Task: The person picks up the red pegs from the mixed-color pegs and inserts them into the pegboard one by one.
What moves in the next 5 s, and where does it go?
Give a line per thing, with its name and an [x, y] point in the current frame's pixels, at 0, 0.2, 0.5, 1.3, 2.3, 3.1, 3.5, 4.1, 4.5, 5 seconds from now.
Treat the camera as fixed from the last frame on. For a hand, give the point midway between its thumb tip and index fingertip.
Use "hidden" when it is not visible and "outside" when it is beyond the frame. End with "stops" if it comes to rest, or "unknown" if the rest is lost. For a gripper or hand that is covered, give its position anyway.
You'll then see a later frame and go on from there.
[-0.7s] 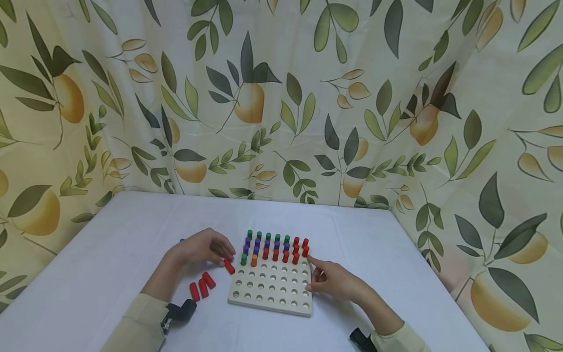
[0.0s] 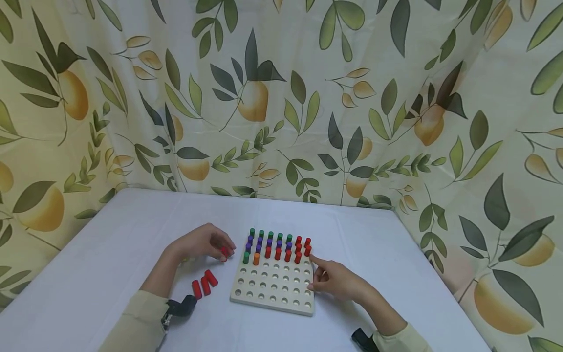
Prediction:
red peg: [226, 252] [226, 252] [226, 252] [226, 252] [235, 241] [252, 239] [265, 239] [282, 242] [295, 245] [307, 245]
left hand: [241, 254] [240, 255] [239, 255] [237, 255] [246, 243] [264, 241] [278, 242] [294, 245] [307, 248] [318, 249]

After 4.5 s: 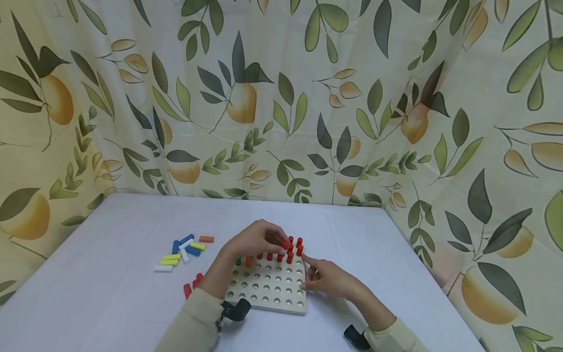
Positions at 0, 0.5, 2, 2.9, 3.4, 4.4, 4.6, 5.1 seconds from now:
red peg: [286, 244] [298, 245] [303, 245] [301, 253] [302, 254] stops
left hand: [298, 248] [309, 248] [315, 248] [313, 257] stops

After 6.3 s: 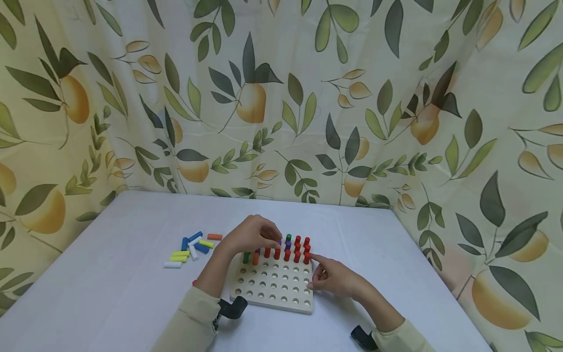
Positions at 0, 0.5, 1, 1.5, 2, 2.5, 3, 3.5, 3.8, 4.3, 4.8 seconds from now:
red peg: [211, 278] [211, 278] [211, 278] [211, 278] [211, 278] [212, 279] [211, 273] [209, 266] [208, 265] stops
left hand: [290, 242] [263, 242] [239, 248] [224, 260] [221, 268] stops

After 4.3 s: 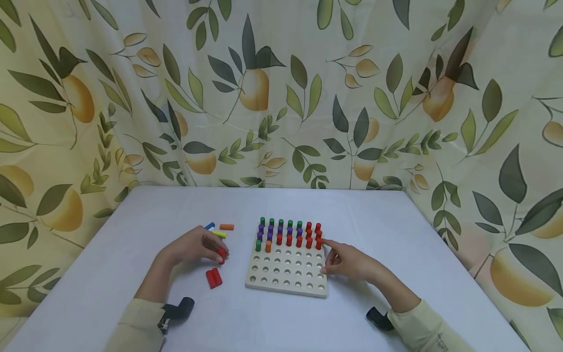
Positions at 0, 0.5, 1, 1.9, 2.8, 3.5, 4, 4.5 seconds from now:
red peg: [223, 254] [224, 253] [224, 252] [225, 254] [237, 239] [251, 232] [264, 231] [274, 233]
left hand: [236, 256] [237, 256] [237, 256] [238, 255] [248, 244] [264, 235] [277, 234] [287, 236]

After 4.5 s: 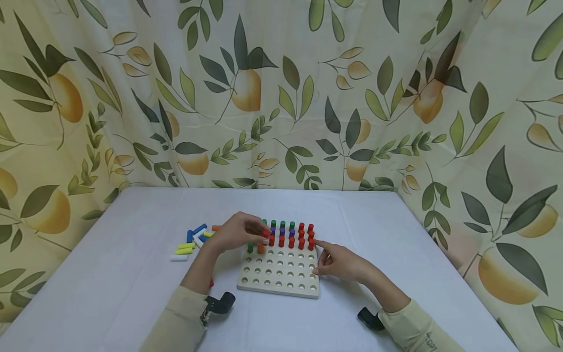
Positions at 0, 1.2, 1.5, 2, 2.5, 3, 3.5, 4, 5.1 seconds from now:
red peg: [266, 234] [271, 240] [272, 240] [271, 245] [271, 245] [271, 247] stops
left hand: [279, 236] [285, 242] [284, 242] [284, 247] [283, 248] [283, 248] [281, 246] [277, 241] [223, 248]

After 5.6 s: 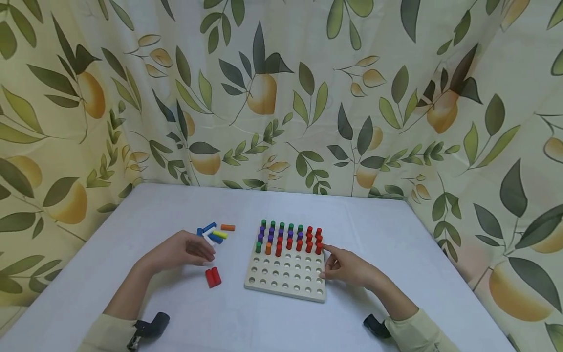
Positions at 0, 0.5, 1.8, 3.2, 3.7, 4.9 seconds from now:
red peg: [216, 276] [216, 276] [219, 279] [229, 274] stops
red peg: [210, 279] [210, 279] [212, 279] [207, 266] [217, 255] [262, 242]
left hand: [221, 259] [221, 266] [222, 273] [220, 266] [231, 257] [277, 244]

